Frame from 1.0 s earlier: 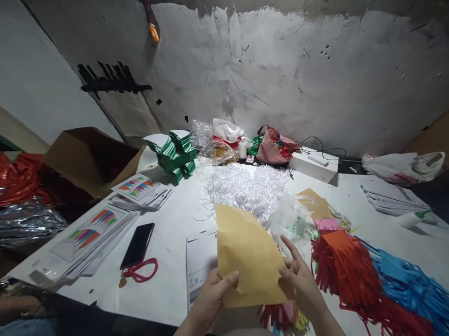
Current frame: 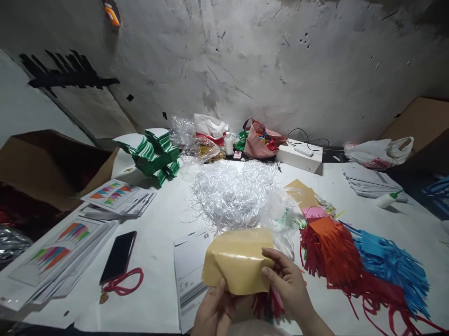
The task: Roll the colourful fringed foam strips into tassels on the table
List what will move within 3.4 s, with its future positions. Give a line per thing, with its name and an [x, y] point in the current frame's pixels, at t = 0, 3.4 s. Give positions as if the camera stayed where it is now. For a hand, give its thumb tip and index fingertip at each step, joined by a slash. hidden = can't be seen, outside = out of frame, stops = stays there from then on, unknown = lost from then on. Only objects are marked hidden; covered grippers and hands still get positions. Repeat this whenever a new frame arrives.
yellow glossy backing sheet: [237, 261] [231, 272]
left hand: [224, 276]/[232, 256] [228, 288]/[237, 273]
right hand: [265, 269]/[263, 252] [258, 283]/[252, 281]

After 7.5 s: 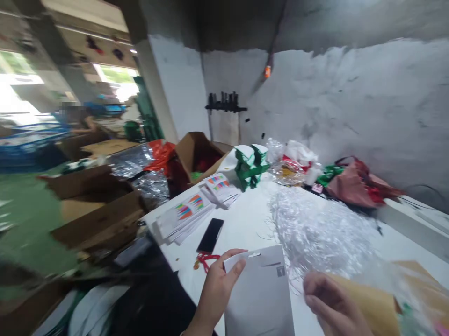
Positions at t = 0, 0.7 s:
white packet printed with colourful tassels: [258, 297] [312, 324]
left hand: [248, 259]/[247, 253] [306, 275]/[301, 270]
right hand: [308, 299]/[310, 300] [321, 302]/[320, 302]

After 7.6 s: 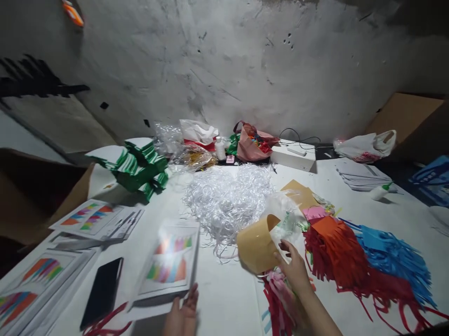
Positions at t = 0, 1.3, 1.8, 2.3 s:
white packet printed with colourful tassels: [168, 263] [181, 291] [181, 291] [181, 283]
bunch of multicoloured tassels: [281, 301] [286, 305] outside outside
left hand: [188, 294]/[190, 289] [233, 323]/[236, 319] outside/[269, 334] [190, 313]/[199, 285]
right hand: [278, 252]/[281, 242] [279, 295]/[275, 271] outside/[268, 326] outside/[249, 321]

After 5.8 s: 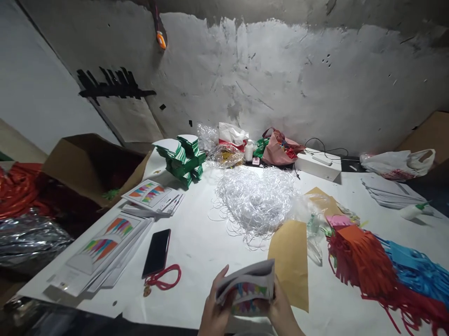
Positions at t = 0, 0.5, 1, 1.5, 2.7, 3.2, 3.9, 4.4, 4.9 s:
white packet printed with colourful tassels: [248, 297] [251, 298] [250, 286] [252, 302] [251, 301] [254, 284] [257, 279] [255, 287] [254, 287]
left hand: [231, 289]/[227, 269] [225, 297]/[221, 279] [226, 281]/[229, 268] [221, 285]/[234, 278] [230, 278]/[230, 278] [230, 264]/[228, 249] [239, 262]/[239, 262] [247, 266]/[248, 265] [249, 269]/[244, 273]
right hand: [257, 299]/[264, 270] [274, 289]/[277, 266] [275, 279]/[272, 262] [280, 299]/[277, 280] [274, 291]/[276, 283] [276, 269]/[281, 256] [273, 266]/[274, 260] [268, 268]/[266, 261] [266, 265]/[268, 267]

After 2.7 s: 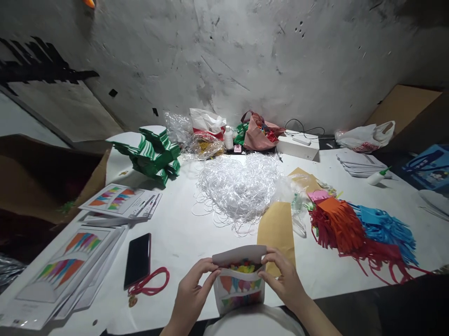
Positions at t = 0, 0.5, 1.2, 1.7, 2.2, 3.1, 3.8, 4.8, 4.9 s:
white packet printed with colourful tassels: [240, 287] [242, 271] [244, 267] [243, 273] [242, 274] [243, 278] [248, 289] [257, 279] [257, 278]
left hand: [217, 271]/[217, 272] [216, 258]/[212, 243] [224, 254]/[225, 254] [233, 256]/[235, 254] [236, 259]/[231, 263] [238, 255]/[239, 254] [243, 271]/[232, 245] [259, 266]/[264, 267] [259, 265]/[264, 267]
right hand: [262, 273]/[263, 265] [262, 253]/[267, 239] [259, 251]/[260, 244] [254, 253]/[253, 247] [252, 251]/[254, 252] [255, 252]/[246, 249] [254, 269]/[239, 268] [271, 268]/[256, 256] [271, 271]/[258, 255]

